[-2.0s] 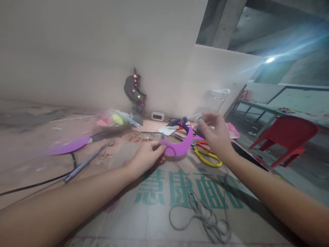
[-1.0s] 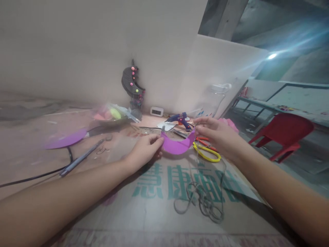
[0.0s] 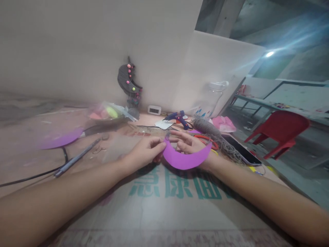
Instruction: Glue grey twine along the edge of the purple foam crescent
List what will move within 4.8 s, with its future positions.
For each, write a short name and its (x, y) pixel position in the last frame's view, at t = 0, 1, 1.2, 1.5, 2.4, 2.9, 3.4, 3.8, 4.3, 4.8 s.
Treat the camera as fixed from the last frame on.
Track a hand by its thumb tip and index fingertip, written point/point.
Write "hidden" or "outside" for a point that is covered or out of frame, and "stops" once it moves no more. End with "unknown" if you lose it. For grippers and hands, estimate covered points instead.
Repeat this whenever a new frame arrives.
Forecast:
purple foam crescent: (186, 161) (187, 168) (186, 170) (186, 169) (186, 169) (185, 169) (186, 177) (185, 183) (181, 172) (180, 173)
left hand: (168, 145)/(162, 153) (169, 149)/(164, 159) (169, 149)/(164, 159) (169, 149)/(164, 159) (169, 148)/(164, 160) (169, 149)/(163, 160) (169, 154)/(164, 163) (172, 153)/(168, 160) (169, 146)/(167, 152) (163, 141)/(165, 141)
right hand: (176, 144)/(170, 134) (173, 147)/(172, 148) (172, 150)/(173, 149) (173, 148)/(177, 148) (177, 143)/(179, 147) (174, 146)/(177, 150) (179, 140)/(174, 140) (175, 144)/(177, 149) (169, 155)/(173, 156) (169, 155)/(175, 157)

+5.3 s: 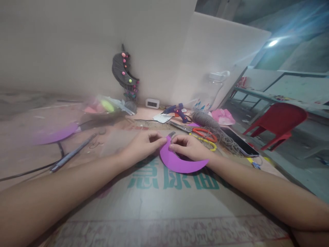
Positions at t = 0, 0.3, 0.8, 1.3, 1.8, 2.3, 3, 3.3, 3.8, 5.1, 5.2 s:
purple foam crescent: (179, 165) (178, 166) (178, 166) (181, 163) (183, 168) (184, 169) (186, 170) (187, 169) (187, 170) (190, 159) (191, 155)
left hand: (167, 140)/(165, 145) (156, 126)/(155, 136) (167, 140)/(165, 144) (167, 140)/(164, 142) (169, 144)/(165, 147) (169, 144)/(166, 148) (169, 145)/(167, 149) (168, 145)/(168, 146) (168, 143)/(168, 147) (169, 141)/(166, 146) (169, 140)/(167, 143)
right hand: (167, 147)/(172, 149) (168, 147)/(173, 150) (170, 144)/(173, 145) (173, 141)/(171, 136) (173, 137)/(174, 139) (173, 139)/(173, 140) (173, 138)/(173, 140) (173, 139)/(173, 141) (172, 140)/(172, 142) (171, 138)/(171, 141) (172, 138)/(167, 136)

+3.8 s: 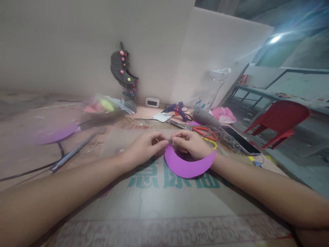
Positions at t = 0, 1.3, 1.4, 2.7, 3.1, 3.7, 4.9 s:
purple foam crescent: (187, 169) (190, 158) (191, 154) (162, 158) (163, 157) (164, 156) (163, 161)
blue hot glue gun: (176, 108) (176, 108) (176, 108) (176, 108) (176, 108) (179, 108) (194, 137)
loose grey twine strand: (230, 141) (229, 141) (229, 141) (203, 143) (206, 145) (202, 145) (179, 149)
left hand: (168, 142)/(168, 146) (169, 140)/(166, 145) (169, 139)/(167, 142) (168, 137)/(160, 147) (167, 138)/(161, 147) (168, 137)/(162, 146) (166, 141)/(161, 151)
right hand: (172, 139)/(172, 141) (171, 137)/(171, 140) (172, 137)/(167, 135) (185, 124)/(183, 121) (183, 118)/(184, 113) (179, 116)/(180, 114) (184, 143)/(187, 144)

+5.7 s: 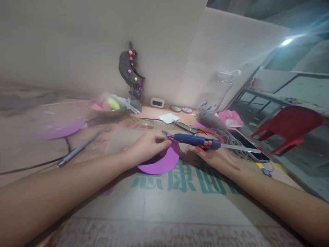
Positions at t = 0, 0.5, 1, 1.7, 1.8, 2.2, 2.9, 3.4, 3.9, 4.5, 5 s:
purple foam crescent: (168, 163) (168, 163) (168, 163) (168, 163) (168, 163) (168, 164) (168, 162) (169, 161) (169, 161) (169, 163) (172, 168)
blue hot glue gun: (198, 141) (199, 141) (199, 141) (199, 141) (199, 140) (199, 140) (208, 124) (187, 107) (182, 111) stops
loose grey twine strand: (184, 152) (184, 152) (184, 152) (184, 151) (184, 152) (184, 151) (186, 139) (208, 149) (208, 147) (216, 140) (215, 138)
left hand: (171, 143)/(165, 152) (171, 143)/(165, 152) (172, 142)/(166, 152) (172, 143)/(166, 153) (172, 143)/(166, 153) (172, 143)/(165, 153) (172, 142)/(165, 152) (173, 142)/(166, 152) (173, 142)/(166, 152) (173, 143)/(167, 153) (175, 149)/(169, 159)
right hand: (188, 147)/(195, 148) (187, 146)/(195, 148) (187, 147)/(195, 148) (189, 145)/(195, 147) (189, 144)/(195, 146) (189, 144)/(195, 145) (202, 127)/(197, 139) (184, 112)/(184, 113) (184, 116)/(185, 115) (175, 143)/(172, 133) (180, 136)/(182, 138)

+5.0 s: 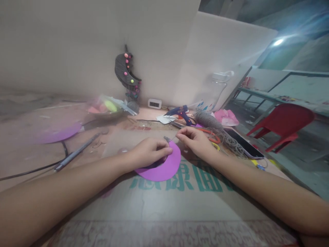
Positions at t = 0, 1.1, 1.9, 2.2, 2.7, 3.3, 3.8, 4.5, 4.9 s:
purple foam crescent: (170, 168) (172, 169) (182, 163) (182, 166) (182, 172) (183, 174) (182, 166) (181, 163) (181, 163)
loose grey twine strand: (211, 137) (215, 138) (221, 141) stops
left hand: (172, 150)/(166, 159) (173, 150)/(166, 160) (167, 132)/(167, 134) (168, 137)/(166, 141) (169, 141)/(170, 145) (171, 143)/(171, 147) (168, 137)/(167, 142) (166, 135)/(166, 139) (167, 138)/(168, 135)
right hand: (177, 136)/(179, 139) (183, 132)/(182, 126) (181, 135)/(185, 144) (178, 138)/(185, 146) (178, 140)/(171, 133) (175, 141)/(175, 142) (182, 133)/(179, 130) (177, 138)/(180, 144) (177, 136)/(181, 144)

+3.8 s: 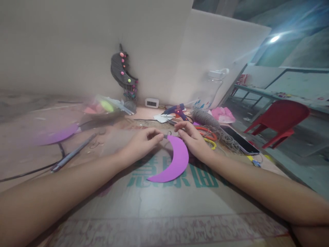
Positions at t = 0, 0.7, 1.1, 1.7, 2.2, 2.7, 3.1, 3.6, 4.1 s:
purple foam crescent: (179, 163) (177, 161) (178, 160) (178, 160) (176, 160) (176, 159) (173, 154) stops
left hand: (165, 136)/(163, 140) (163, 133)/(163, 137) (164, 136)/(165, 133) (164, 136)/(164, 134) (163, 135)/(162, 135) (162, 135)/(163, 133) (159, 131)/(159, 129) (160, 132)/(161, 129) (158, 130)/(159, 128)
right hand: (178, 131)/(176, 129) (174, 136)/(177, 142) stops

